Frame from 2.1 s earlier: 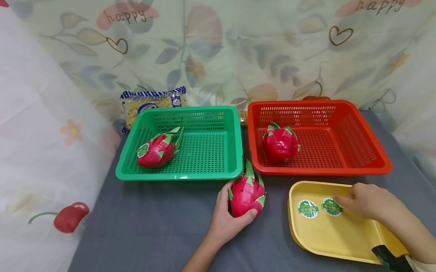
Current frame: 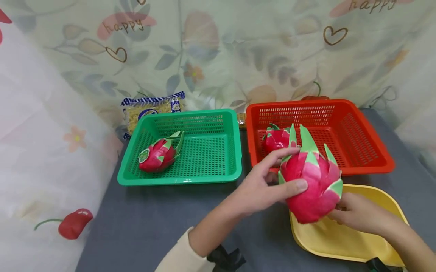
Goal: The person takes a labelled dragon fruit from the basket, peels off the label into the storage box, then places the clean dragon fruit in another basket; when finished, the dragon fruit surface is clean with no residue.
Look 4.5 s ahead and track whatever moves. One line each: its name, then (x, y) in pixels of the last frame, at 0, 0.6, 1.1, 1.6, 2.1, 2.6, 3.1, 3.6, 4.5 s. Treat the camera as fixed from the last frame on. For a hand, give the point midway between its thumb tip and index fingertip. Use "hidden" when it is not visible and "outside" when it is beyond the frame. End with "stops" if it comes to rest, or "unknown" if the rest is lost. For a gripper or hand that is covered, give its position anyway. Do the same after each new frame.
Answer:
pink dragon fruit with green scales: (311, 184) (328, 137) (328, 143) (314, 142) (312, 144) stops
pink dragon fruit with long green leaves: (159, 155) (159, 155) (159, 155) (159, 155) (159, 155) (159, 155) (159, 155) (159, 156) (174, 161)
round green and white label: (144, 156) (144, 156) (144, 156) (144, 156) (144, 156) (144, 156) (144, 156) (144, 158) (164, 172)
left hand: (297, 167) (329, 126) (330, 142) (314, 156) (312, 154) (252, 130) (170, 134) (159, 144) (176, 152)
right hand: (319, 210) (316, 211) (311, 212) (312, 211) (312, 211) (311, 210) (310, 206) (296, 187) (274, 187)

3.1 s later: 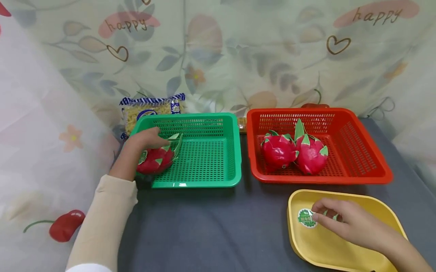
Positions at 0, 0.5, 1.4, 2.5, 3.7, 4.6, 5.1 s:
pink dragon fruit with long green leaves: (157, 158) (157, 158) (172, 164) (170, 152) (195, 159) (238, 174) (242, 178)
round green and white label: (142, 157) (141, 160) (161, 175) (158, 165) hidden (244, 198) (247, 201)
left hand: (169, 136) (157, 146) (174, 154) (180, 148) (198, 160) (236, 165) (243, 167)
right hand: (310, 214) (296, 195) (273, 194) (277, 195) (268, 187) (253, 202) (257, 206)

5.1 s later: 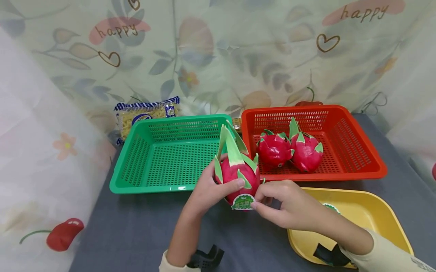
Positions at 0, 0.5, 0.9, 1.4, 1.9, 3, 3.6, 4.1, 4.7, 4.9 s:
pink dragon fruit with long green leaves: (238, 179) (238, 182) (239, 183) (242, 191) (255, 217) (255, 228) (251, 225) stops
round green and white label: (243, 202) (241, 207) (243, 209) (246, 218) (259, 244) (258, 253) (284, 215) (310, 215) (317, 235) (318, 236)
left hand: (238, 168) (238, 170) (240, 174) (245, 180) (258, 205) (257, 215) (248, 208) stops
right hand: (254, 207) (253, 217) (256, 219) (259, 228) (270, 250) (267, 255) (296, 219) (319, 216) (318, 235) (317, 235)

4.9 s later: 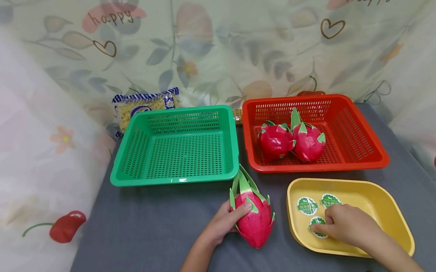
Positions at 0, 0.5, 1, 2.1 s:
pink dragon fruit with long green leaves: (253, 217) (253, 217) (254, 219) (328, 184)
left hand: (250, 201) (249, 200) (250, 203) (322, 168)
right hand: (318, 226) (319, 226) (323, 224) (318, 212)

